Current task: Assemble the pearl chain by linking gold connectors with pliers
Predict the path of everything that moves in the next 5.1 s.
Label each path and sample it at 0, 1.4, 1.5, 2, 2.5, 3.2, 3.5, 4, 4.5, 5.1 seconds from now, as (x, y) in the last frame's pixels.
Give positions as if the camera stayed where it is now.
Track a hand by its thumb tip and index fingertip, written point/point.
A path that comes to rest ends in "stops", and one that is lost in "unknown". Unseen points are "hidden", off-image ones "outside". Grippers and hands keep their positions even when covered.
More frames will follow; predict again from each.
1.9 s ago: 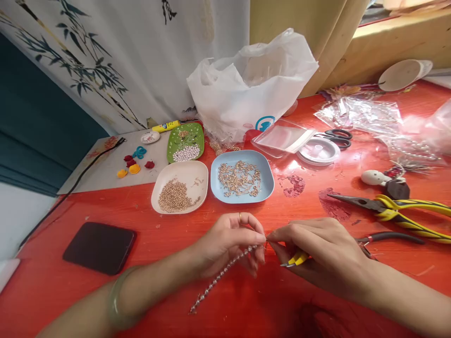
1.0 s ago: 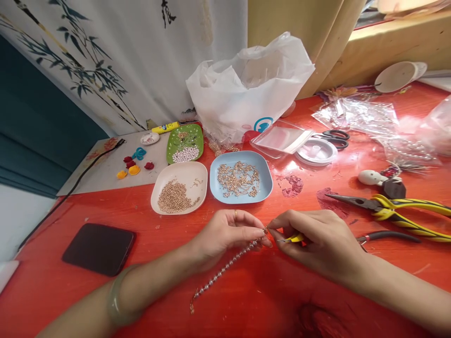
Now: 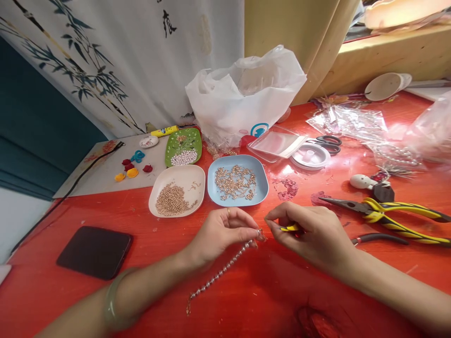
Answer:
pearl chain with gold connectors: (222, 271) (220, 271) (220, 271) (230, 265) (232, 265) (232, 268) (231, 265) (227, 270) (223, 265) (228, 248)
yellow tweezers: (292, 228) (284, 228) (285, 225) (287, 213) (272, 219) (271, 224) (272, 225) (283, 235) (299, 233) (300, 214)
left hand: (261, 232)/(257, 227) (258, 230)/(255, 232) (258, 228)/(255, 231) (252, 215)/(253, 215) (249, 214)/(253, 213) (250, 217)/(252, 216) (256, 224)/(258, 219) (262, 237)/(260, 236) (260, 228)/(258, 223) (262, 214)/(252, 206)
right hand: (273, 219)/(273, 224) (271, 221)/(266, 226) (271, 219)/(268, 224) (282, 212)/(277, 213) (264, 221)/(268, 224) (266, 221)/(267, 228) (270, 223)/(272, 231) (267, 238)/(275, 248) (276, 232)/(268, 222) (270, 213)/(272, 224)

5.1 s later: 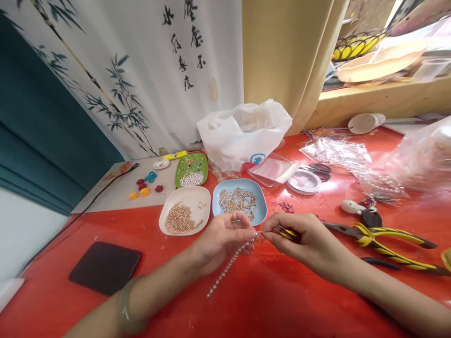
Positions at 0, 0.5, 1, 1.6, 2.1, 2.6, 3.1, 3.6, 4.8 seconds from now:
pearl chain with gold connectors: (230, 264) (220, 249) (216, 254) (216, 256) (221, 250) (228, 255) (229, 256) (220, 272) (231, 261)
yellow tweezers: (290, 234) (285, 220) (289, 232) (289, 232) (292, 216) (287, 219) (288, 219) (289, 225) (284, 234)
left hand: (258, 233)/(250, 226) (256, 227)/(260, 218) (258, 225)/(258, 226) (253, 224)/(252, 227) (253, 213)/(253, 214) (256, 218)/(255, 217) (259, 224)/(259, 217) (258, 224)/(254, 220) (254, 217)/(255, 216)
right hand: (265, 233)/(268, 243) (269, 215)/(262, 217) (269, 221)/(263, 225) (269, 221)/(264, 225) (267, 211)/(269, 217) (257, 217)/(252, 222) (258, 218)/(257, 229) (260, 220)/(252, 228) (264, 228)/(261, 232)

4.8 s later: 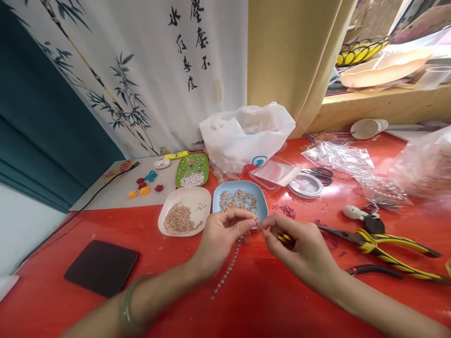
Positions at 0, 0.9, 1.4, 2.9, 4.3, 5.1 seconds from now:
pearl chain with gold connectors: (231, 265) (230, 266) (227, 259) stops
yellow tweezers: (286, 238) (284, 218) (281, 208) (267, 233) stops
left hand: (256, 220)/(257, 219) (262, 236)/(259, 229) (256, 225)/(257, 220) (253, 222)/(253, 219) (255, 225)/(256, 226) (259, 228)/(258, 229)
right hand: (265, 232)/(262, 236) (261, 216)/(269, 227) (273, 208)/(271, 214) (256, 232)/(270, 251) (261, 229)/(260, 250) (258, 233)/(271, 255)

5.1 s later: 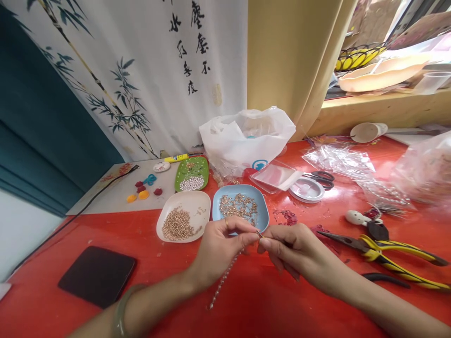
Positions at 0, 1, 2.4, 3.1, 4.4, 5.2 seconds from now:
pearl chain with gold connectors: (228, 269) (235, 267) (235, 272) (224, 272) (203, 301) (262, 242)
yellow tweezers: (265, 239) (288, 232) (293, 240) (285, 250) (294, 238) (291, 249)
left hand: (261, 235)/(259, 236) (258, 226)/(247, 225) (264, 239)/(261, 242) (260, 243)/(258, 246) (261, 241)/(265, 242) (258, 244)/(267, 243)
right hand: (259, 240)/(273, 264) (265, 229)/(259, 231) (273, 236)/(268, 247) (273, 243)/(265, 249) (268, 238)/(259, 242) (274, 240)/(267, 250)

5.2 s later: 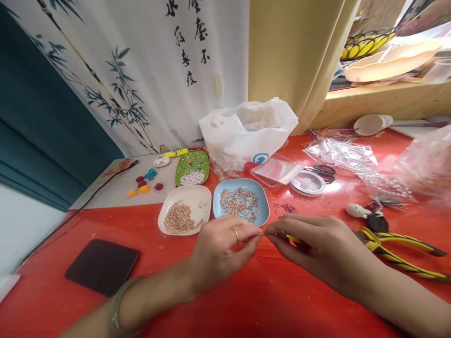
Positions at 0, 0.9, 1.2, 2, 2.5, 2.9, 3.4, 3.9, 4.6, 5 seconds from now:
pearl chain with gold connectors: (262, 234) (223, 264) (224, 264) (225, 264) (235, 266) (237, 262) (236, 262) (234, 267) (233, 275) (233, 264)
yellow tweezers: (292, 240) (268, 220) hidden hidden hidden hidden hidden hidden hidden (299, 234)
left hand: (258, 236)/(267, 236) (255, 225)/(261, 230) (255, 230)/(262, 233) (259, 231)/(264, 233) (262, 233)/(266, 239) (257, 224)/(259, 228) (257, 224)/(257, 229) (263, 234)/(259, 237) (272, 244)/(267, 248) (263, 228)/(251, 217)
right hand: (274, 232)/(268, 242) (268, 221)/(268, 235) (269, 227)/(265, 236) (273, 226)/(267, 236) (285, 235)/(268, 227) (285, 229)/(267, 222) (285, 237)/(270, 227) (274, 235)/(272, 242) (282, 253)/(282, 271) (278, 241)/(274, 228)

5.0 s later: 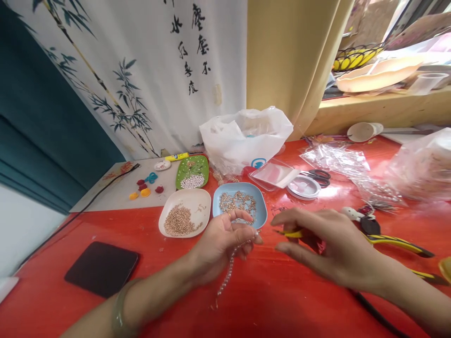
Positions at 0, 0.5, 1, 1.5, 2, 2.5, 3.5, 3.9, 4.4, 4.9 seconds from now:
pearl chain with gold connectors: (231, 264) (232, 263) (233, 261) (231, 259) (230, 261) (228, 268) (214, 304) (213, 296) (213, 295) (224, 265)
yellow tweezers: (294, 235) (284, 229) (285, 230) (285, 227) (282, 225) (271, 237) (294, 302) stops
small black-handled pliers: (362, 300) (362, 300) (362, 300) (362, 300) (362, 300) (362, 300) (346, 302) (297, 243) (304, 245) (305, 258)
left hand: (259, 229)/(249, 219) (261, 227)/(250, 229) (264, 241)/(266, 255) (257, 232)/(271, 252) (260, 239)/(270, 259) (261, 234)/(263, 236) (261, 247)/(263, 244) (259, 241)/(262, 241) (260, 244)/(262, 243) (258, 236)/(258, 236)
right hand: (273, 241)/(270, 229) (266, 232)/(280, 249) (262, 236)/(275, 255) (264, 233)/(278, 252) (265, 233)/(279, 252) (269, 243)/(258, 230) (330, 310)/(317, 301) (294, 259)/(269, 244) (299, 263)/(287, 250) (299, 280)/(285, 262)

